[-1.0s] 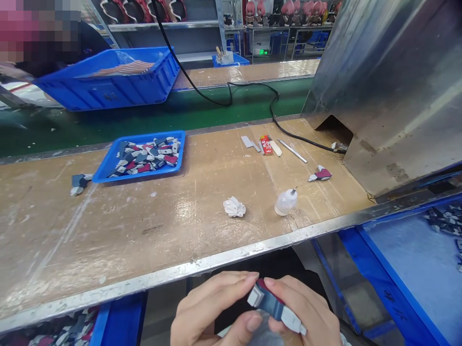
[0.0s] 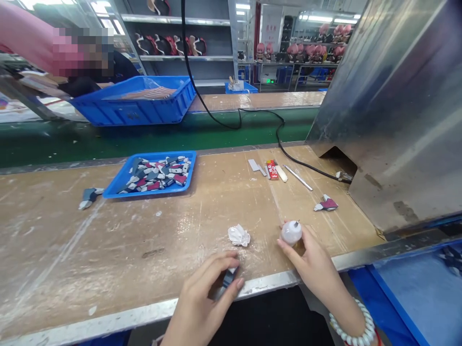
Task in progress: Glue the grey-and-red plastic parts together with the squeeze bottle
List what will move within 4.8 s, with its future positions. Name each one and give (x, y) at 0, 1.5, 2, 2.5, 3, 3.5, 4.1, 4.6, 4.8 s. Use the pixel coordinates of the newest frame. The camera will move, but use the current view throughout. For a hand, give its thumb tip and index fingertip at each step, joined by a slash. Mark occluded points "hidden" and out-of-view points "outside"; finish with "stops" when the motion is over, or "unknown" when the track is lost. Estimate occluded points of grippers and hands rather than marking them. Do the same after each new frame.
translucent squeeze glue bottle: (292, 233) (263, 254) (258, 253) (261, 261) (286, 271) (293, 270) (287, 259) (283, 255) (282, 256)
grey-and-red plastic part: (230, 277) (228, 263) (228, 264) (228, 263) (235, 267) (237, 266) (237, 259) stops
left hand: (236, 276)/(238, 266) (218, 279)/(229, 274) (217, 277)/(230, 273) (220, 276)/(230, 271) (227, 281)/(236, 275) (237, 268)/(238, 262) (235, 267)/(236, 273) (231, 266)/(235, 270) (231, 266)/(235, 268)
right hand: (282, 240)/(285, 227) (261, 269)/(270, 254) (260, 272)/(266, 254) (267, 283)/(271, 258) (288, 283)/(287, 261) (287, 280)/(289, 259) (273, 270)/(280, 253) (264, 266)/(273, 250) (263, 265)/(272, 251)

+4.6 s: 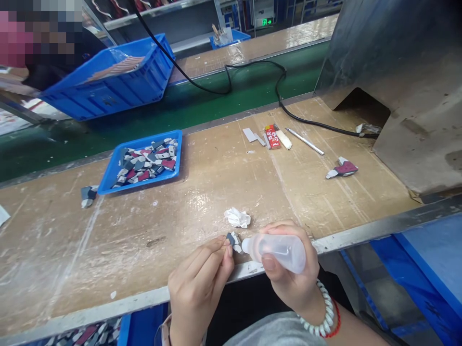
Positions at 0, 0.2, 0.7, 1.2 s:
translucent squeeze glue bottle: (276, 251) (275, 250) (295, 256) (307, 209)
left hand: (228, 251)/(233, 255) (228, 251)/(233, 253) (227, 253)/(232, 255) (225, 260)/(232, 255)
right hand: (258, 257)/(269, 237) (258, 255)/(268, 238) (281, 261)/(290, 240) (302, 217)/(313, 193)

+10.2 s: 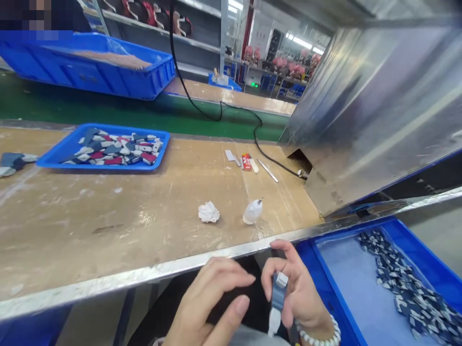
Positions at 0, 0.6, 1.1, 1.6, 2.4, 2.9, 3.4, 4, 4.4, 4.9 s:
translucent squeeze glue bottle: (253, 211) (253, 211) (253, 211) (253, 211) (261, 214) (257, 217) (240, 225) (242, 226) (244, 228) (244, 231)
grey-and-red plastic part: (277, 300) (225, 306) (224, 299) (196, 247) (205, 234) (205, 240) stops
left hand: (243, 304)/(253, 286) (210, 295)/(219, 282) (210, 294)/(218, 275) (201, 250)/(207, 237) (194, 244)/(202, 240) (188, 253)/(204, 250) (193, 251)/(205, 250) (190, 253)/(205, 250) stops
right hand: (287, 324)/(266, 251) (212, 338)/(219, 281) (217, 307)/(217, 271) (260, 229)/(270, 213) (254, 226)/(263, 213) (254, 226)/(256, 221) (231, 242)/(242, 227) (235, 238)/(242, 229) stops

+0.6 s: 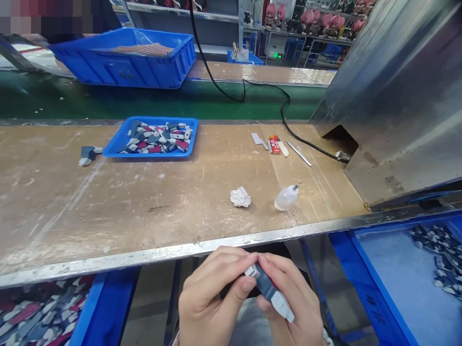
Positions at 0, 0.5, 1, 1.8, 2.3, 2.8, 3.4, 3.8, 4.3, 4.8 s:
translucent squeeze glue bottle: (286, 198) (286, 198) (286, 198) (296, 200) (296, 203) (278, 211) (279, 212) (281, 214) (281, 217) (292, 220)
grey-and-red plastic part: (266, 287) (264, 280) (231, 227) (237, 216) (238, 222) (238, 221) (238, 222) (238, 222) (237, 222) (241, 227)
left hand: (251, 275)/(259, 265) (249, 273)/(257, 257) (236, 230)/(241, 219) (228, 225)/(236, 222) (224, 232)/(238, 231) (229, 231)/(239, 231) (225, 232)/(239, 231) (225, 231)/(239, 230) (225, 231)/(238, 231) (232, 233)/(241, 225)
right hand: (255, 312)/(259, 263) (257, 285)/(255, 253) (293, 215)/(304, 198) (286, 211)/(295, 198) (290, 212)/(291, 206) (266, 227)/(276, 212) (269, 222)/(276, 214) (269, 223)/(275, 215) (272, 223)/(276, 216) (282, 230)/(287, 216)

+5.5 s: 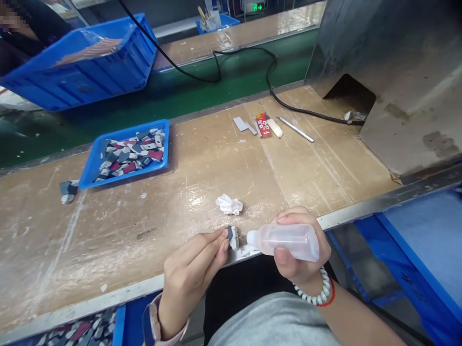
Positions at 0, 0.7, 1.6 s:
translucent squeeze glue bottle: (285, 241) (273, 246) (292, 189)
left hand: (223, 245)/(229, 242) (224, 242)/(230, 244) (223, 258)/(228, 238)
right hand: (270, 249)/(280, 226) (257, 254)/(267, 231) (288, 196)/(303, 180)

